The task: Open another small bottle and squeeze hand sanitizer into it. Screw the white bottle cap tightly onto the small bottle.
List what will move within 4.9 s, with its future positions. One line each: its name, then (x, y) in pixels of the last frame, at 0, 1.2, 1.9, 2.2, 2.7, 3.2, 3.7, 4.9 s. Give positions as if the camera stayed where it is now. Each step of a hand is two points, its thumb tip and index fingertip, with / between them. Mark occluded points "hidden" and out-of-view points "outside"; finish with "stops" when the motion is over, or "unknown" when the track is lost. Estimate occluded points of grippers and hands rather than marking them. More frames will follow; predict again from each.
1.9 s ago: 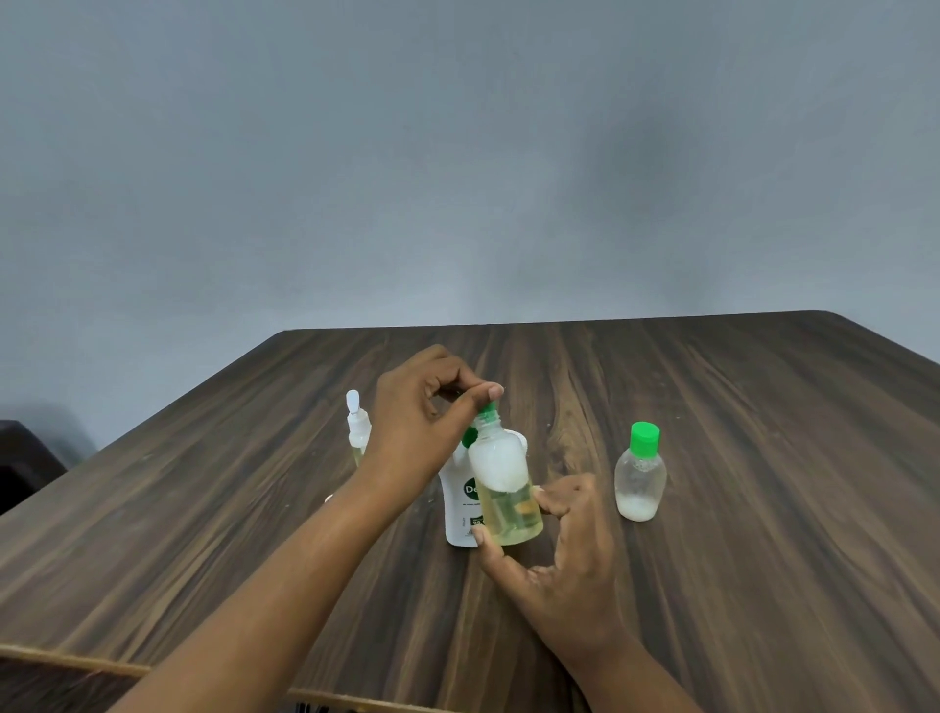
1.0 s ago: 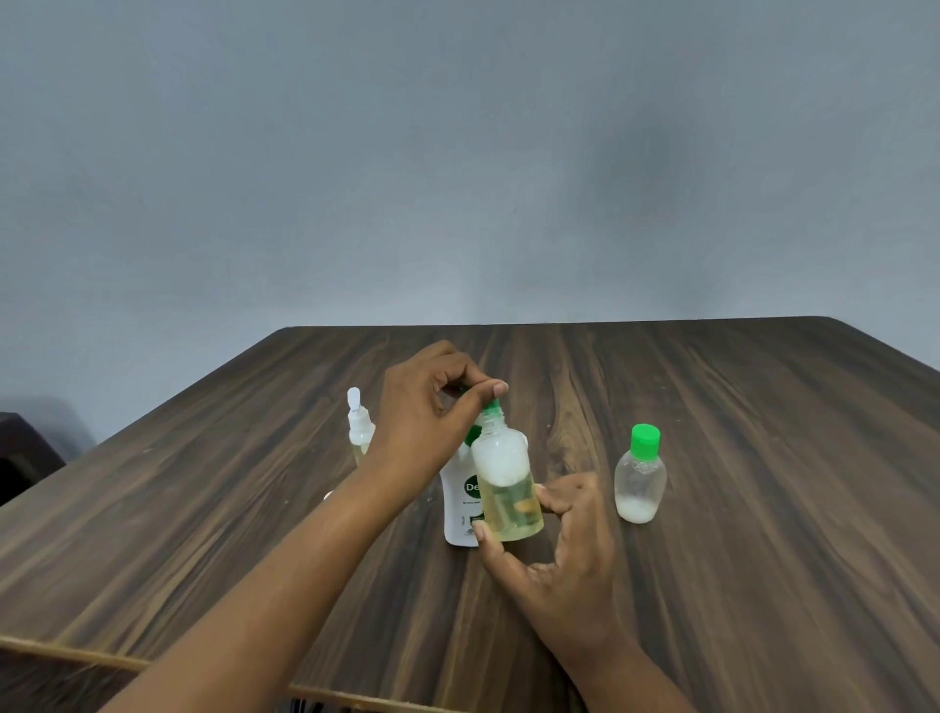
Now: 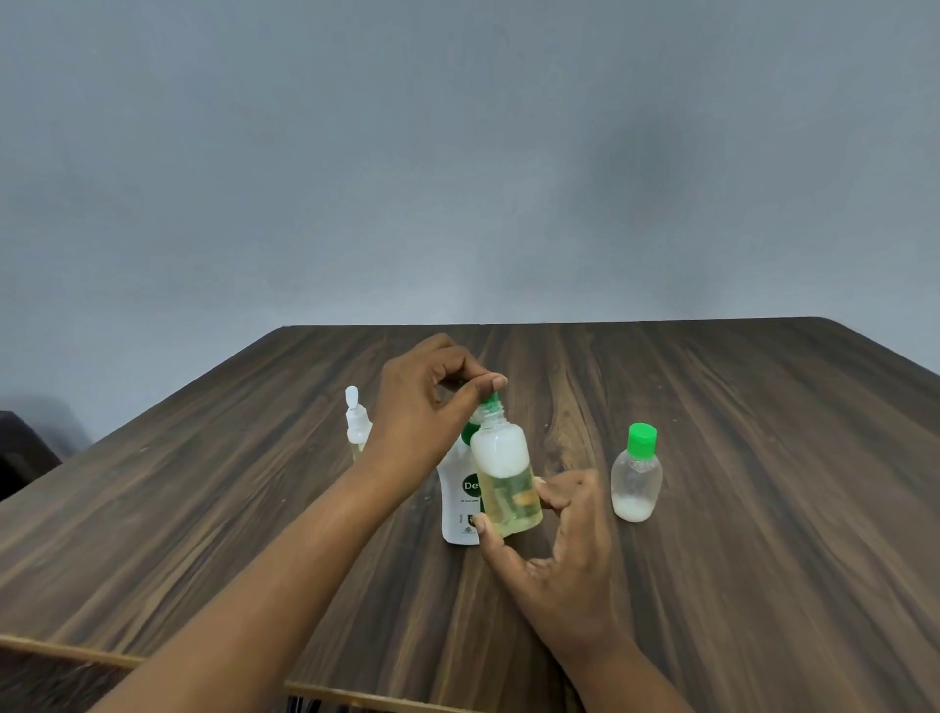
small clear round bottle: (505, 472) (514, 472) (479, 507) (445, 538) (428, 551) (430, 552) (436, 557) (430, 551)
white screw cap: hidden (332, 501) (332, 501) (332, 501) (375, 503) (381, 499) hidden (421, 504)
left hand: (501, 377)/(493, 390) (492, 368)/(484, 384) (320, 464)/(321, 451) (363, 512)/(341, 472) (400, 507)/(382, 487) (423, 516)/(384, 484) (457, 500)/(427, 515) (419, 508)/(391, 443)
right hand: (486, 513)/(534, 488) (492, 508)/(517, 452) (461, 541)/(473, 492) (428, 575)/(438, 524) (418, 585)/(422, 531) (418, 586)/(420, 533) (421, 584)/(422, 535) (420, 580)/(419, 524)

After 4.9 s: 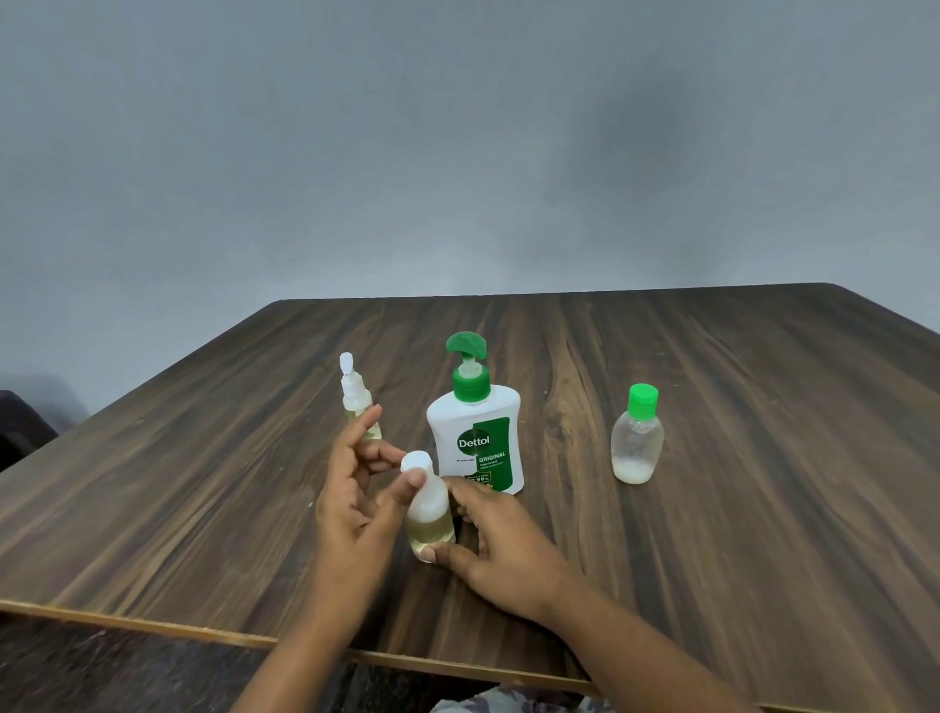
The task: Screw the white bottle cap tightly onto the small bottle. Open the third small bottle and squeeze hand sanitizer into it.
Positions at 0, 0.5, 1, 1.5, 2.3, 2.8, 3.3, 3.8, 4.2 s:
small clear round bottle: (429, 515) (428, 513) (432, 511) (433, 515) (436, 514) (384, 476) (348, 461) (337, 450) (337, 450)
white screw cap: (417, 465) (421, 466) (423, 462) (420, 468) (423, 467) (364, 430) (325, 417) stops
small clear bottle with green cap: (637, 437) (637, 437) (637, 437) (637, 437) (637, 437) (637, 437) (637, 437) (630, 434) (463, 510)
left hand: (416, 469)/(386, 405) (415, 462)/(380, 404) (422, 473)/(388, 411) (441, 485)/(398, 421) (431, 473)/(432, 461) (375, 432)/(370, 424) (334, 412)/(321, 407) (352, 425)/(298, 398) (406, 509)/(396, 464)
right hand: (419, 542)/(417, 488) (420, 542)/(421, 488) (421, 540)/(420, 484) (423, 540)/(419, 484) (422, 536)/(422, 478) (471, 470)/(488, 466) (583, 426)/(693, 403) (599, 428)/(643, 413) (450, 523)/(452, 467)

